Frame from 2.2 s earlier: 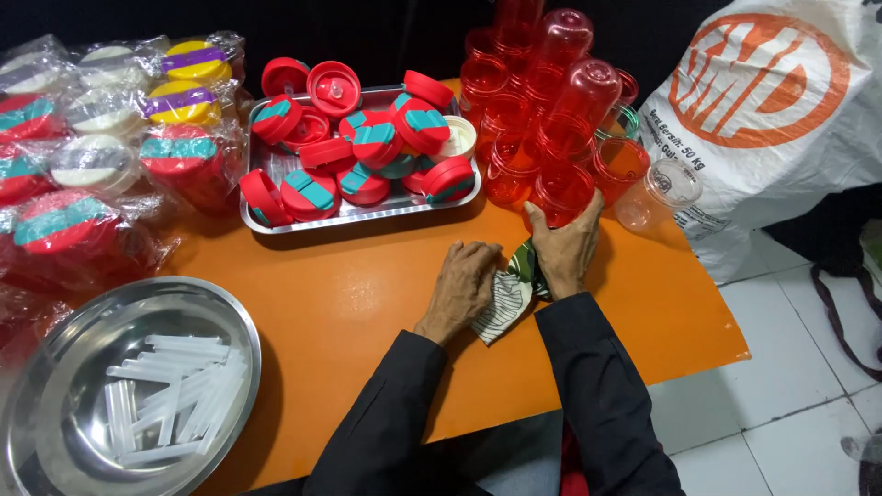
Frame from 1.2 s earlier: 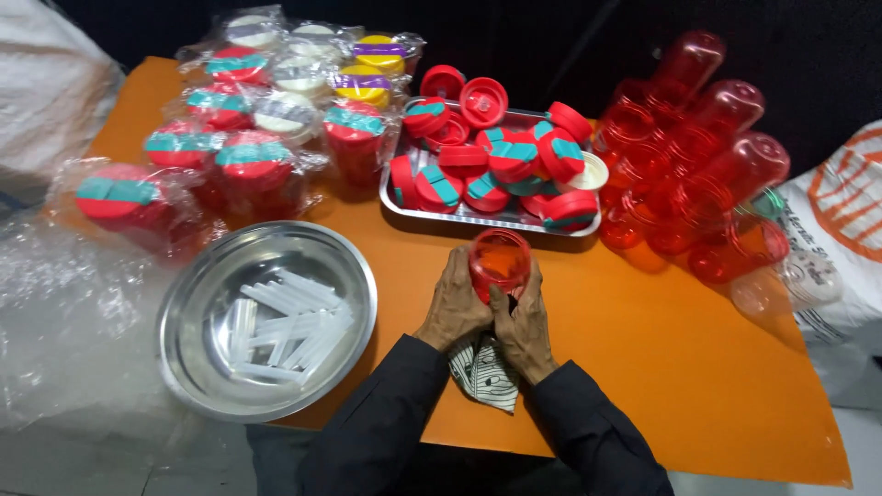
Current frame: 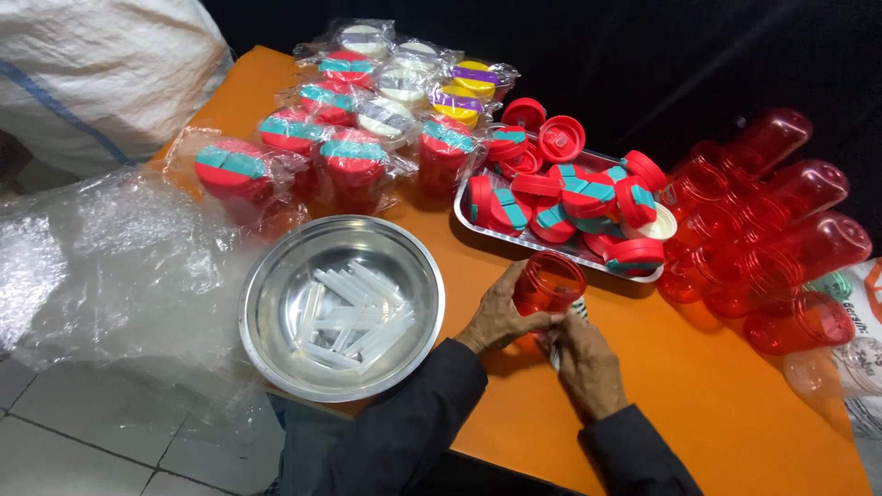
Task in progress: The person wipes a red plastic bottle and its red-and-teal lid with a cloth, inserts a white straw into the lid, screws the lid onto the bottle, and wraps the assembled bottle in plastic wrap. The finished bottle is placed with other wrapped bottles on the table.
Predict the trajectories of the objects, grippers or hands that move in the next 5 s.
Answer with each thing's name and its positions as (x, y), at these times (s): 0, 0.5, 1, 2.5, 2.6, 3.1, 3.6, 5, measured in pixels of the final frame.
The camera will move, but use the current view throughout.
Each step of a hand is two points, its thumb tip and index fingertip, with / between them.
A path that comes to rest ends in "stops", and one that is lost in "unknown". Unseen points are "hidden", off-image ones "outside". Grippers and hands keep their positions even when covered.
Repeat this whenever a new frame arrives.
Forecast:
translucent red plastic bottle: (547, 289) (515, 264) (529, 269) (532, 276) (527, 277) (535, 258) (538, 271) (516, 289)
green and white patterned cloth: (565, 331) (541, 275) (521, 276) (550, 259) (566, 252) (533, 273) (640, 268) (530, 281)
left hand: (560, 317)/(542, 260) (510, 240)/(533, 251) (509, 256)/(526, 251) (522, 254)/(534, 249) (519, 257)/(530, 250) (498, 261)/(525, 258) (508, 254)/(517, 245) (489, 247)/(510, 249)
right hand: (548, 335)/(550, 332) (524, 303)/(541, 271) (508, 323)/(495, 292) (534, 302)/(524, 270) (545, 296)/(540, 266) (512, 317)/(503, 297) (648, 284)/(665, 275) (474, 334)/(492, 285)

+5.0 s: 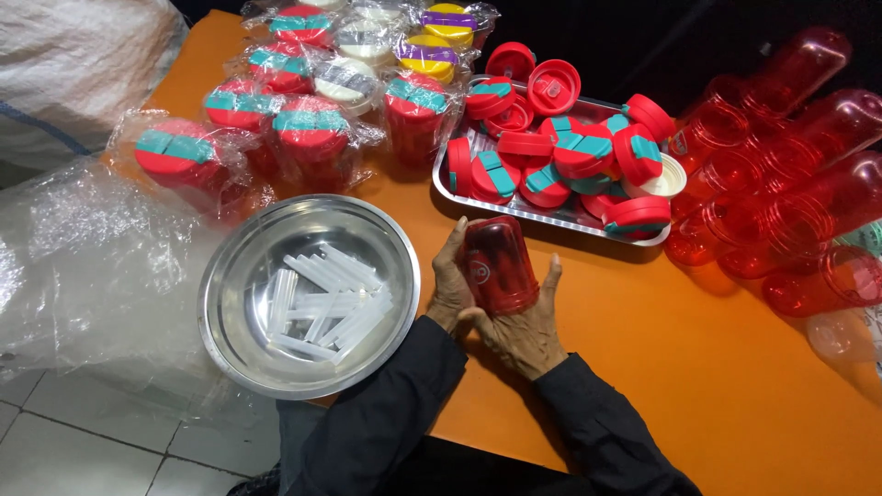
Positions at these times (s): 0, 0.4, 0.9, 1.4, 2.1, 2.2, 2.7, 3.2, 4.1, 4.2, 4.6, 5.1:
translucent red plastic bottle: (499, 265) (493, 261) (489, 260) (492, 259) (500, 261) (503, 262) (479, 243) (492, 266) (489, 269) (501, 264) (494, 267) (499, 259)
green and white patterned cloth: (502, 262) (490, 252) (487, 258) (490, 255) (497, 254) (503, 256) (504, 290) (511, 245) (510, 245) (551, 216) (522, 247) (531, 245)
left hand: (465, 221)/(489, 222) (463, 226)/(482, 230) (466, 222)/(478, 229) (468, 224)/(486, 232) (473, 226)/(496, 227) (484, 230)/(498, 233) (459, 212)/(474, 214) (474, 228)/(507, 228) (483, 232)/(505, 225) (504, 242)/(515, 232) (482, 232)/(509, 224) (498, 235)/(513, 221)
right hand: (457, 316)/(475, 261) (451, 340)/(465, 256) (455, 318)/(463, 273) (468, 323)/(452, 267) (460, 312)/(472, 250) (456, 308)/(477, 251) (518, 294)/(506, 266) (495, 296)/(480, 264) (495, 315)/(486, 259) (530, 282)/(530, 225) (494, 311)/(496, 248) (513, 280)/(526, 230)

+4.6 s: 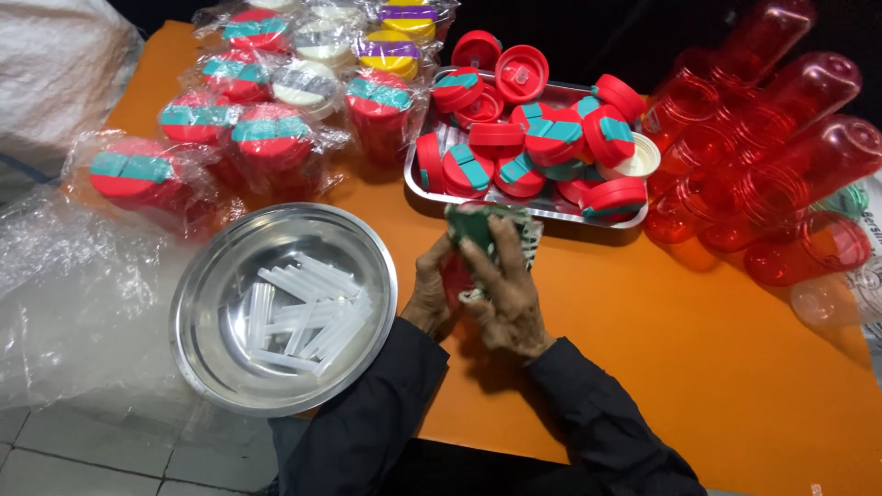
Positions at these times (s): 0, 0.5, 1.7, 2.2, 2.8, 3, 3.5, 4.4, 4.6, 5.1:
translucent red plastic bottle: (469, 262) (473, 253) (487, 264) (490, 256) (505, 283) (496, 256) (506, 244) (484, 239) (482, 232) (503, 248)
green and white patterned cloth: (492, 240) (502, 237) (504, 296) (523, 317) (546, 278) (535, 291) (510, 293) (543, 331) (608, 332) (564, 290)
left hand: (453, 227)/(481, 217) (469, 229)/(484, 214) (517, 293)/(521, 236) (488, 251)/(499, 233) (507, 282)/(522, 261) (482, 240)/(507, 234) (527, 271)/(518, 237) (493, 233)/(487, 230) (467, 231)/(476, 223) (487, 232)/(499, 220)
right hand: (470, 306)/(467, 242) (487, 274)/(496, 222) (503, 270)/(495, 242) (510, 264)/(501, 262) (506, 267)/(520, 234) (493, 265)/(529, 226) (513, 251)/(560, 215) (547, 280)/(551, 288) (617, 288)/(628, 292) (496, 311)/(559, 241)

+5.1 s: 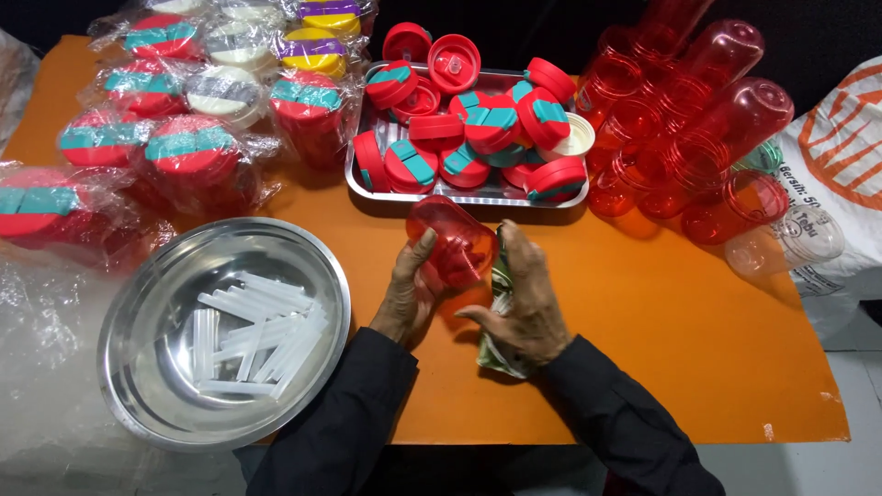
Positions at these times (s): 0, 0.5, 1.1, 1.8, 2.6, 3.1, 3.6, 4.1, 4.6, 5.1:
translucent red plastic bottle: (452, 242) (566, 231) (627, 231) (610, 235) stops
green and white patterned cloth: (502, 320) (502, 320) (502, 320) (502, 320) (502, 320) (502, 320) (502, 320) (494, 285) (422, 221) (406, 243)
red lid with teal flap: (369, 161) (369, 161) (369, 161) (369, 161) (369, 161) (376, 159) (384, 220) (385, 219) (406, 240) (400, 235)
left hand: (433, 228)/(445, 214) (499, 281)/(480, 238) (538, 305)/(532, 264) (469, 249)/(465, 254) (378, 226)/(357, 189) (358, 214)/(370, 204) (353, 212)/(375, 203) (345, 210)/(386, 200) (379, 213)/(407, 212) (375, 208)/(408, 209)
right hand: (452, 307)/(505, 229) (541, 252)/(624, 192) (600, 233)/(680, 188) (638, 271)/(656, 235) (357, 173)/(378, 164) (376, 181)/(388, 171) (395, 265)/(391, 244) (503, 338)/(505, 297) (435, 249)/(428, 238) (401, 266)/(415, 264)

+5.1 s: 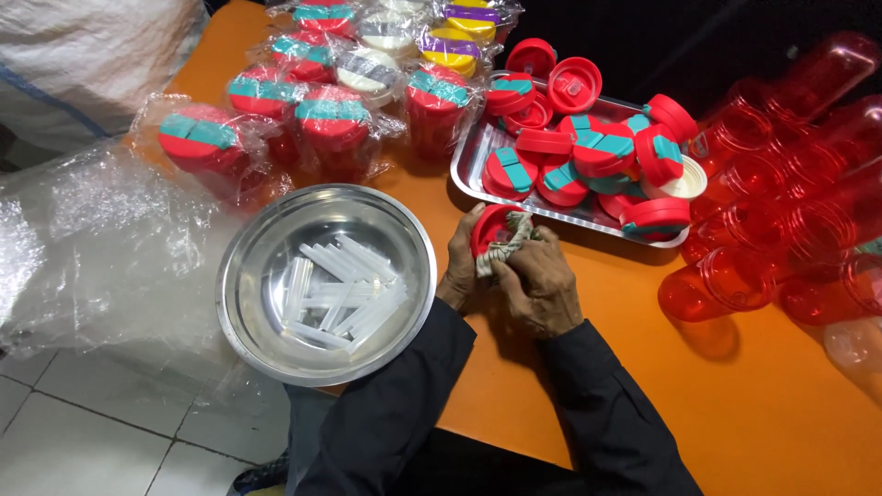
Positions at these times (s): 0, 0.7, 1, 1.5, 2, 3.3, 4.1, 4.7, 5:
green and white patterned cloth: (506, 242) (550, 245) (504, 247) (480, 226) (502, 223) (516, 230) (578, 204) (541, 221) (516, 233)
left hand: (481, 204)/(510, 212) (464, 203)/(489, 216) (489, 208)/(516, 220) (479, 204)/(518, 204) (464, 207)/(505, 200) (469, 201)/(510, 208) (477, 203)/(504, 218) (477, 208)/(506, 216) (461, 204)/(492, 210)
right hand: (492, 264)/(505, 264) (564, 233)/(577, 216) (498, 248)/(513, 235) (479, 311)/(484, 244) (528, 261)/(511, 218) (487, 262)/(492, 227) (573, 221)/(603, 206) (523, 242)/(530, 240) (512, 259)/(511, 251)

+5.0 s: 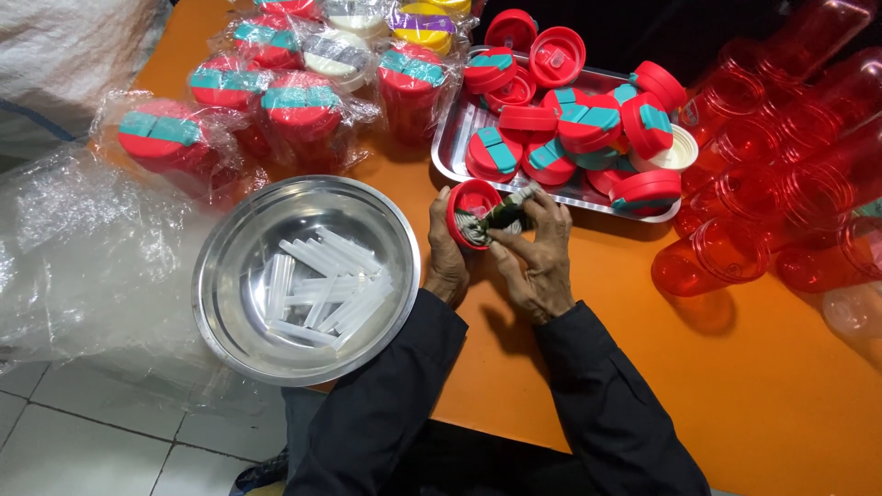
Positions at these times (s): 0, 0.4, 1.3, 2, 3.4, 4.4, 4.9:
green and white patterned cloth: (496, 218) (484, 217) (550, 193) (530, 222) (507, 225) (508, 224) (498, 231)
red lid with teal flap: (474, 214) (486, 218) (479, 209) (503, 220) (489, 214) (473, 221) hidden
left hand: (440, 190)/(473, 195) (457, 182)/(500, 194) (459, 186)/(480, 191) (503, 213)/(507, 190) (472, 197)/(499, 187) (451, 191)/(475, 190) (476, 213)/(507, 241)
right hand: (495, 245)/(494, 237) (479, 255)/(477, 217) (591, 207)/(581, 205) (516, 231)/(524, 205) (496, 235)/(502, 214) (493, 233)/(531, 208) (487, 241)/(495, 226)

